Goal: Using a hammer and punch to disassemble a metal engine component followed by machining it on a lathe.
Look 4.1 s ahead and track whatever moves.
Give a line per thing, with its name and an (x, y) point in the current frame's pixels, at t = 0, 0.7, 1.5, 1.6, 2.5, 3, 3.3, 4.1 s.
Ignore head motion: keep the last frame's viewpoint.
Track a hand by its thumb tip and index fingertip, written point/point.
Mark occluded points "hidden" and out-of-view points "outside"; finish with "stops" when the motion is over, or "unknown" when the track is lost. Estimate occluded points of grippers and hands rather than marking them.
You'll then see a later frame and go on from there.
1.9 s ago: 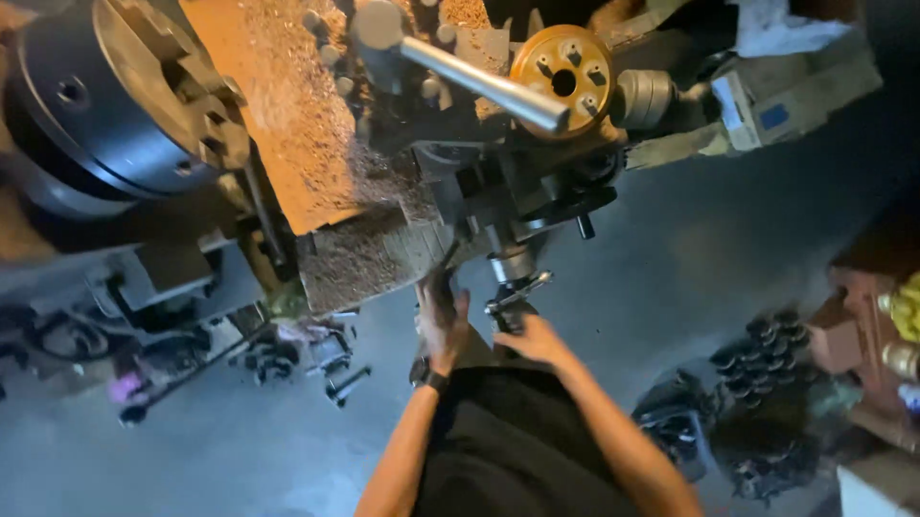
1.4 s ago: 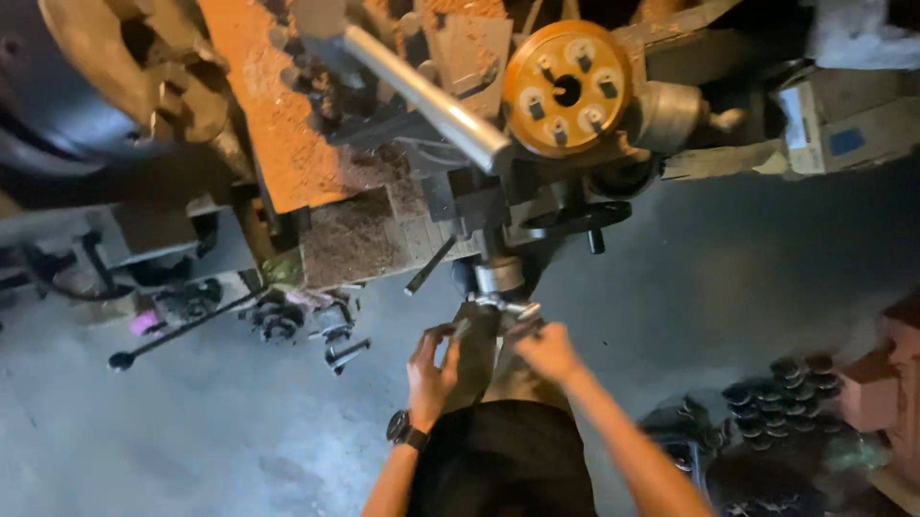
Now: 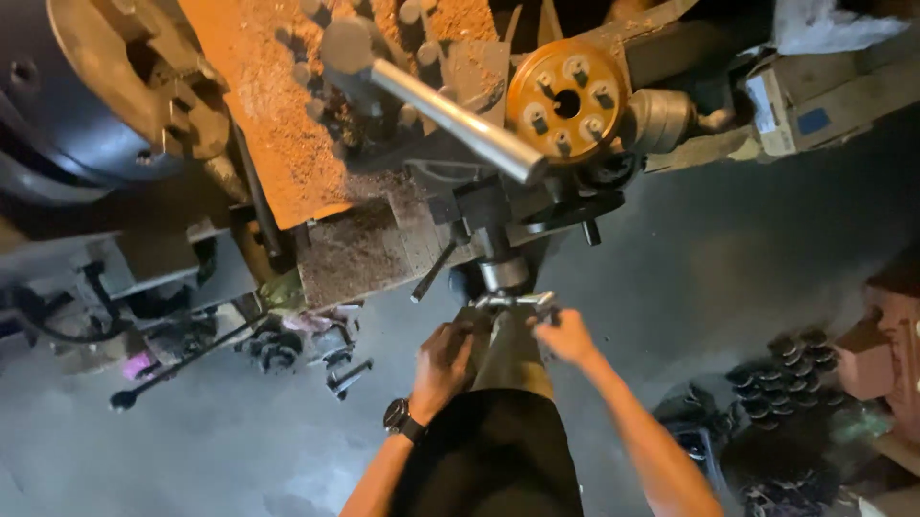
T-handle chuck key: hidden hidden hidden hidden (260, 197) (319, 211) (241, 259) outside
small dark metal part: hidden hidden hidden hidden hidden (314, 321) (275, 271) (334, 216)
chrome cross-slide crank handle: (517, 302) (533, 302) (569, 278) (563, 286) stops
black carriage handwheel: (574, 213) (560, 240) (621, 201) (614, 196) stops
left hand: (469, 337)/(468, 325) (522, 302)/(520, 292) (559, 270)/(559, 260) (552, 276)/(553, 264) (374, 267)/(371, 263) (344, 205)/(351, 220) (297, 299)/(298, 300) outside
right hand: (535, 322)/(534, 317) (531, 264)/(531, 256) (572, 284)/(574, 281) (559, 291)/(560, 289) (721, 180)/(713, 177) (312, 320)/(303, 298) (263, 276)/(255, 254) (323, 215)/(320, 202)

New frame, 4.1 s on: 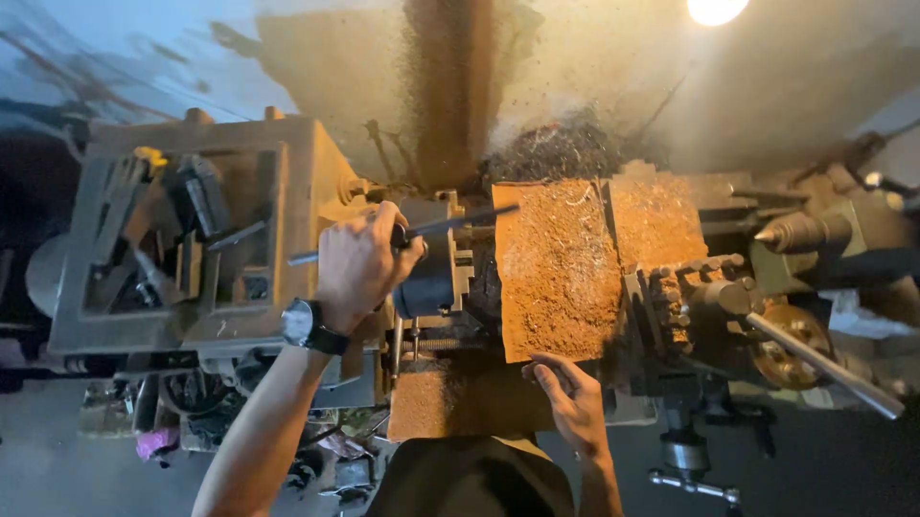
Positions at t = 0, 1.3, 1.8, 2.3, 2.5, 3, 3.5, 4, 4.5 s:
T-handle chuck key: (402, 234) (415, 214) (375, 229) (377, 211) (394, 222) (376, 217) (408, 224) (413, 213) (423, 196)
small dark metal part: (546, 373) (484, 269) (465, 257) (485, 274) (476, 270) (458, 262) (496, 251) (517, 302) (528, 316)
left hand: (423, 240)/(399, 229) (433, 218)/(434, 175) (406, 329)/(402, 325) (335, 120)/(343, 139) (507, 186)/(501, 189) (336, 252)/(335, 227) (458, 320)/(470, 299) (450, 163)/(444, 126) (372, 95)/(372, 76)
right hand: (540, 371)/(533, 358) (475, 258)/(473, 259) (460, 251)/(466, 251) (484, 255)/(476, 263) (487, 235)/(478, 255) (454, 259)/(459, 261) (510, 224)/(499, 235) (525, 282)/(515, 287) (535, 294)/(527, 295)

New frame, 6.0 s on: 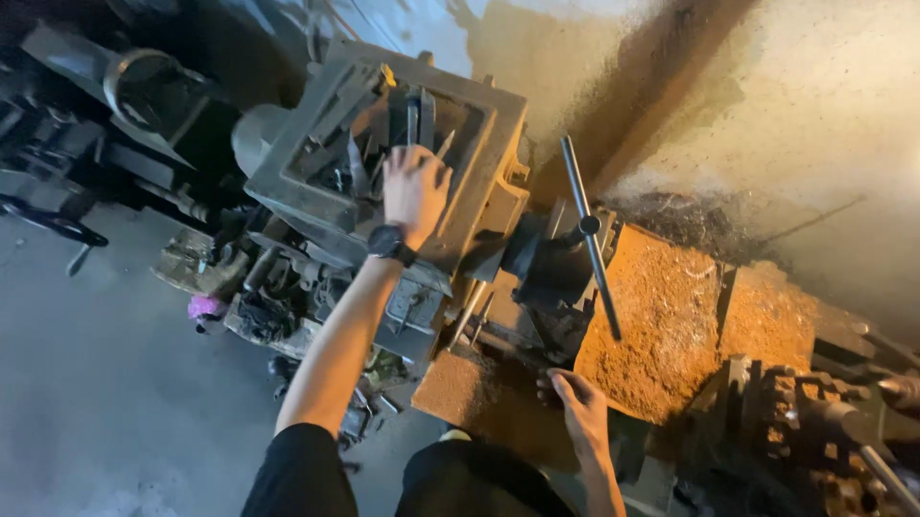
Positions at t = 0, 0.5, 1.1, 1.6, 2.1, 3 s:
T-handle chuck key: (588, 225) (588, 225) (588, 225) (588, 225) (567, 224) (550, 217)
small dark metal part: (548, 386) (467, 388) (399, 451) (537, 396) hidden hidden
short steel mandrel shaft: hidden (529, 337) (544, 369) (564, 412) (615, 313) (566, 278)
left hand: (444, 171)/(438, 170) (475, 387)/(476, 374) (410, 441)/(413, 434) (539, 416)/(542, 378) (574, 301)/(580, 275) (686, 342)/(702, 305)
right hand: (558, 376)/(549, 372) (507, 342)/(511, 341) (512, 339)/(512, 346) (580, 414)/(566, 409) (645, 335)/(632, 324) (594, 286)/(584, 286)

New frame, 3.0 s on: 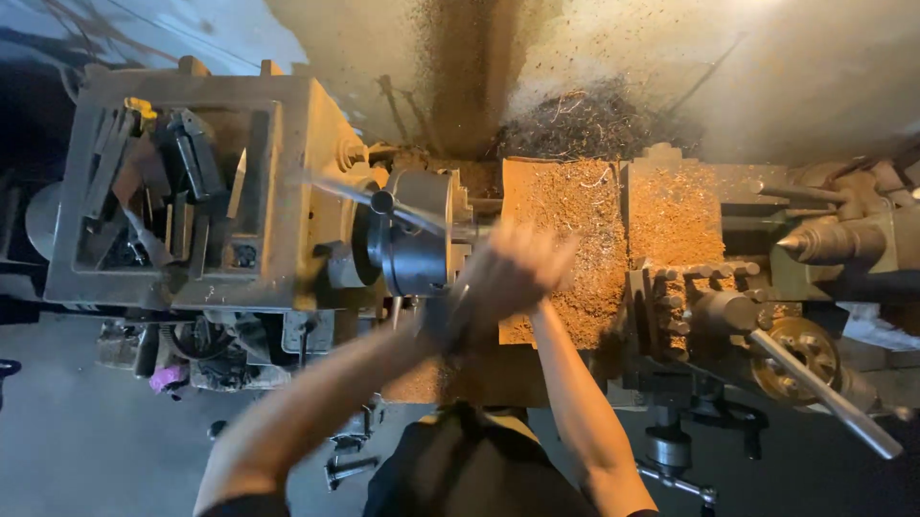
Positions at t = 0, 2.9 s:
T-handle chuck key: (382, 203) (368, 182)
short steel mandrel shaft: (471, 233) (470, 212)
left hand: (547, 288)/(549, 245) (403, 366)/(407, 371)
right hand: (492, 235)/(487, 237) (581, 437)/(585, 429)

